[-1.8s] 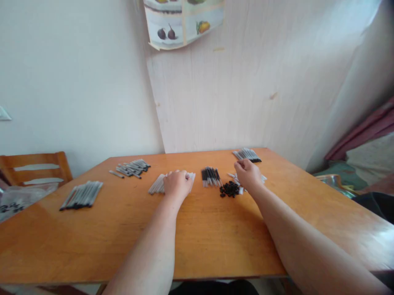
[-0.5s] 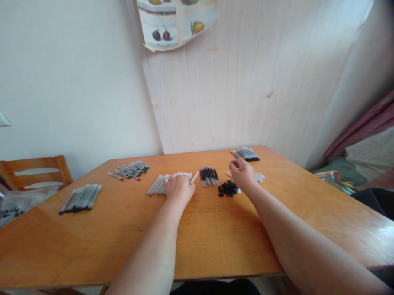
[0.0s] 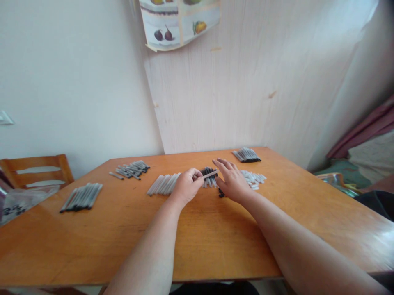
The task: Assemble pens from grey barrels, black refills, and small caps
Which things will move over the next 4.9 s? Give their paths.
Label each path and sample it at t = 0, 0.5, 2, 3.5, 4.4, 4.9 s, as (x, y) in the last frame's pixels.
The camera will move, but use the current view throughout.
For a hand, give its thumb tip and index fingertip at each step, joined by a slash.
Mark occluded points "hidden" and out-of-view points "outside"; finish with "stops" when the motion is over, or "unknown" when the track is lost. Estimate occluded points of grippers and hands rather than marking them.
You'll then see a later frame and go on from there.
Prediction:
grey pen barrel: (207, 175) (200, 169) (185, 173) (186, 174) (190, 168) (200, 174)
thin black refill: hidden hidden hidden (215, 158) (222, 155) (225, 159)
left hand: (203, 179)/(203, 179) (202, 170)/(202, 170) (184, 164)/(187, 169) (187, 166)/(189, 171) (195, 168)/(197, 170) (206, 176)/(208, 173)
right hand: (219, 177)/(214, 162) (212, 179)/(212, 181) (209, 183)/(214, 184) (226, 166)/(228, 170) (239, 153)/(240, 158) (241, 151)/(243, 156)

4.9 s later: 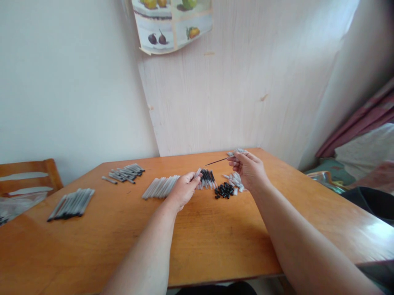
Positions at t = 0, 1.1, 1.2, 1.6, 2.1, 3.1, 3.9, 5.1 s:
grey pen barrel: (196, 176) (201, 182) (202, 182) (204, 186) (203, 186) (201, 186) (197, 185) (197, 183)
thin black refill: (220, 161) (218, 168) (217, 169) (210, 177) hidden hidden hidden hidden
left hand: (202, 178)/(203, 175) (208, 185)/(210, 185) (208, 185)/(210, 188) (208, 185)/(211, 187) (207, 184)/(209, 185) (206, 184)/(208, 185) (202, 182)/(204, 183) (202, 182)/(204, 182)
right hand: (236, 153)/(237, 158) (230, 156)/(230, 161) (228, 158)/(227, 162) (216, 166)/(219, 168) (211, 174)/(211, 176) (222, 167)/(221, 168) (228, 182)/(226, 181) (224, 192)/(224, 191)

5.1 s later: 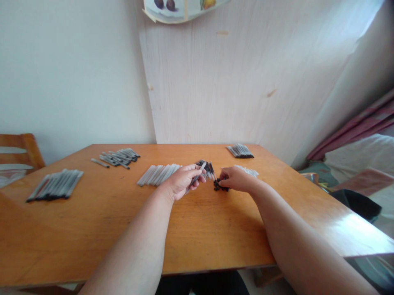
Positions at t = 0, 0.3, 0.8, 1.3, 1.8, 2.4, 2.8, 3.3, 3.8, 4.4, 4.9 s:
grey pen barrel: (198, 173) (197, 174) (197, 174) (199, 175) (202, 177) stops
small black cap: hidden hidden (218, 180) (220, 175) (217, 167) (215, 166) stops
left hand: (203, 172)/(205, 173) (204, 172)/(205, 173) (203, 172)/(205, 173) (204, 173)/(206, 174) (208, 176)/(209, 177) stops
right hand: (222, 184)/(222, 183) (222, 184)/(222, 183) (224, 184)/(223, 183) (220, 173)/(220, 170) (219, 167)/(219, 164) (218, 169)/(217, 166) (217, 168)/(217, 167) (217, 170)/(216, 168) (217, 170)/(216, 167) (216, 170)/(215, 167) (216, 167)/(214, 168)

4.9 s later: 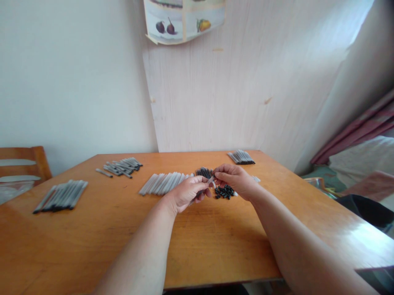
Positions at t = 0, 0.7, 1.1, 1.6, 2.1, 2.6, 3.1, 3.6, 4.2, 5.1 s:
right hand: (217, 175)/(215, 176) (214, 174)/(221, 184) (218, 170)/(218, 177) (214, 175)/(222, 183) (218, 172)/(216, 177) (214, 174)/(221, 183) (217, 173)/(216, 177) (215, 172)/(218, 180) (217, 174)/(218, 179) (221, 169)/(223, 173)

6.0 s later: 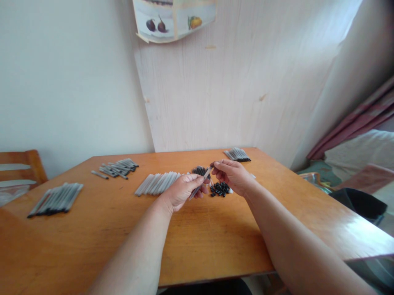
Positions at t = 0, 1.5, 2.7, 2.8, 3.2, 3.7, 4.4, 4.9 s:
grey pen barrel: (201, 182) (202, 188) (192, 176) (192, 175) stops
small black cap: (212, 166) (211, 170) (193, 158) (192, 158) (190, 158) stops
small translucent grey cap: hidden hidden hidden hidden hidden hidden (227, 182) (221, 176)
left hand: (204, 177)/(209, 184) (209, 185)/(208, 187) (196, 172)/(196, 175) (195, 172)/(195, 174) stops
right hand: (216, 164)/(214, 169) (213, 167)/(216, 173) (225, 168)/(227, 171) (227, 170)/(228, 173) (234, 185)/(233, 185) (233, 191)/(232, 187) (232, 191)/(232, 187) (225, 181)/(224, 177)

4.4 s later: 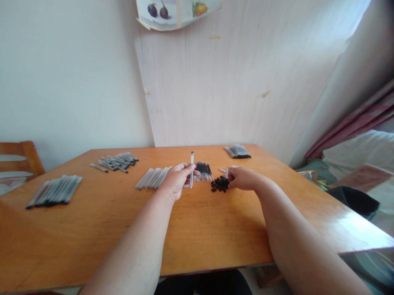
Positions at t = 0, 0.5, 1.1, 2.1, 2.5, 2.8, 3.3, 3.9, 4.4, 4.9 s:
grey pen barrel: (191, 170) (190, 168) (186, 165) (185, 165) (188, 165) stops
small black cap: (192, 152) (190, 152) (179, 148) (174, 149) (176, 150) (173, 152) (173, 154) (173, 154) (174, 151) (176, 150)
small translucent grey cap: (227, 178) (222, 172) (206, 172) (198, 180) (199, 179) (200, 175) (202, 173) (201, 172) (199, 174) (201, 178)
left hand: (196, 166)/(195, 169) (195, 165)/(194, 168) (189, 160)/(188, 163) (187, 160)/(186, 163) (189, 161)/(187, 163) stops
right hand: (232, 187)/(232, 183) (226, 176)/(225, 173) (206, 176)/(207, 173) (197, 180)/(199, 180) (198, 180)/(200, 179) (200, 176)/(203, 176) (202, 174)/(204, 176) (202, 175)/(204, 176) (200, 176)/(201, 177) (205, 171)/(205, 175)

